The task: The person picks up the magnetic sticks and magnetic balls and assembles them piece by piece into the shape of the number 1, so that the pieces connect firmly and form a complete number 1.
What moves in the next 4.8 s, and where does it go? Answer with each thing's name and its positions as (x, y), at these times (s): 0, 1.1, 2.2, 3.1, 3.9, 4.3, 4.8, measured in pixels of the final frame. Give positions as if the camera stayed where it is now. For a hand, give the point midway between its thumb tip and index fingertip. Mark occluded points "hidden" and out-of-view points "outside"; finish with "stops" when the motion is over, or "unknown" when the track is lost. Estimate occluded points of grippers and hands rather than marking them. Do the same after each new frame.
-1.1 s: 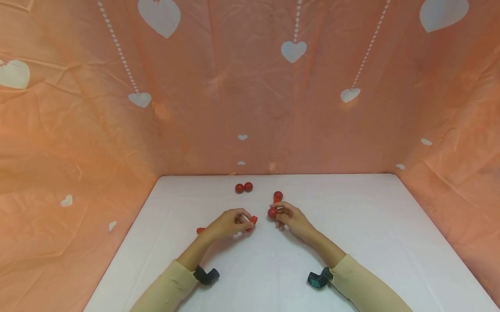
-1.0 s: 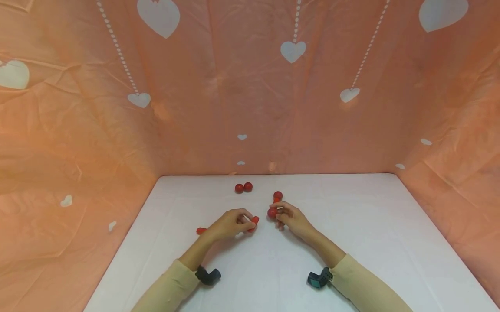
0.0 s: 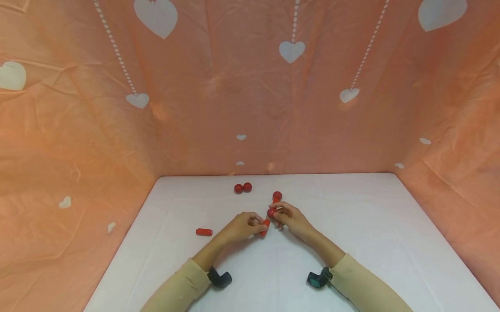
left hand: (263, 228) (267, 227) (263, 224) (246, 205) (237, 191) stops

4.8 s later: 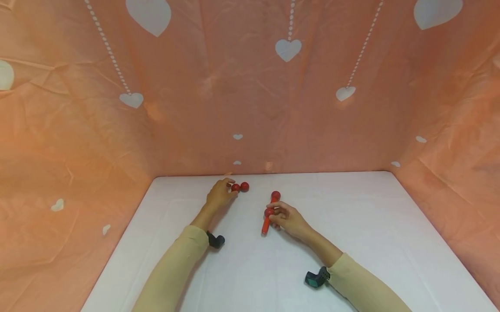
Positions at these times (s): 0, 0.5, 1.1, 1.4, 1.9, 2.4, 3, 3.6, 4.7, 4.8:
red magnetic ball: (235, 187) (235, 187) (233, 189) (233, 190) (237, 193) (242, 197) (244, 204) (244, 210) (246, 223) (247, 225)
left hand: (233, 188) (232, 189) (230, 190) (230, 191) (234, 193) (238, 199) (242, 205) (242, 211) (244, 225) (245, 227)

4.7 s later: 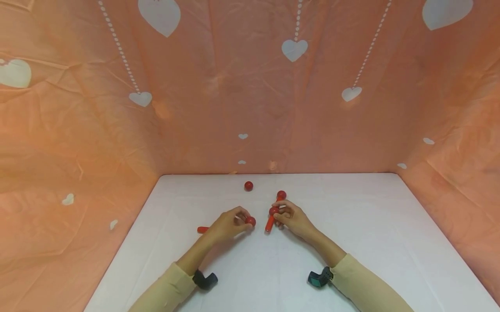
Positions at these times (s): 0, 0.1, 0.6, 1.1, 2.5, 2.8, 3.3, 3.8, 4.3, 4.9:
red magnetic ball: (250, 222) (251, 224) (254, 230) (258, 233) (265, 234) stops
left hand: (248, 224) (249, 226) (252, 232) (255, 235) (262, 237) (262, 237) (261, 237) (257, 236) (245, 233) (229, 228)

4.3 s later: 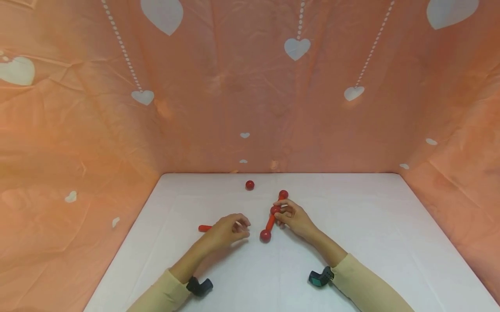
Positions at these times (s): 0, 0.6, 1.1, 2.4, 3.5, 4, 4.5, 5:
red magnetic stick: (205, 229) hidden hidden (207, 228) (222, 231) (236, 235) (244, 238) (250, 243)
left hand: (246, 232) (230, 226) (216, 225) (204, 232) (220, 235) (233, 240) (241, 244) (247, 248)

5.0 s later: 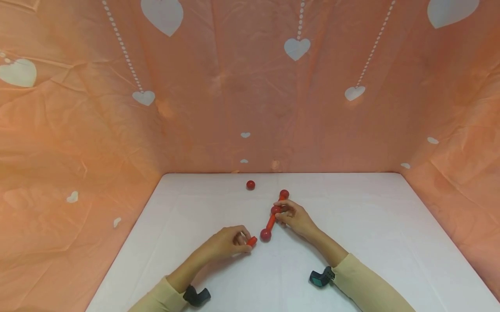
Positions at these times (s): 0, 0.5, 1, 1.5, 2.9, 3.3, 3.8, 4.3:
left hand: (248, 247) (253, 251) (256, 252) (257, 251) (258, 251) (253, 237) (248, 216) (245, 199)

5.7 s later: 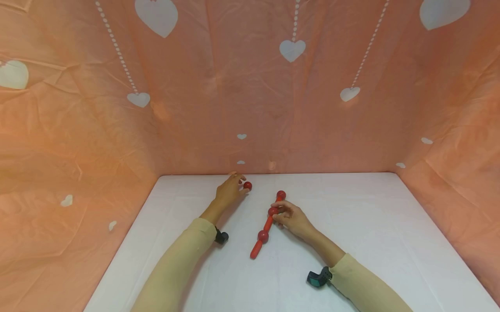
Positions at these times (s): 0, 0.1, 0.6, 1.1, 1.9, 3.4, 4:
red magnetic ball: (248, 185) (247, 186) (247, 186) (246, 187) (247, 188) (245, 205) (242, 213)
left hand: (245, 186) (245, 186) (246, 187) (244, 187) (245, 188) (243, 206) (240, 214)

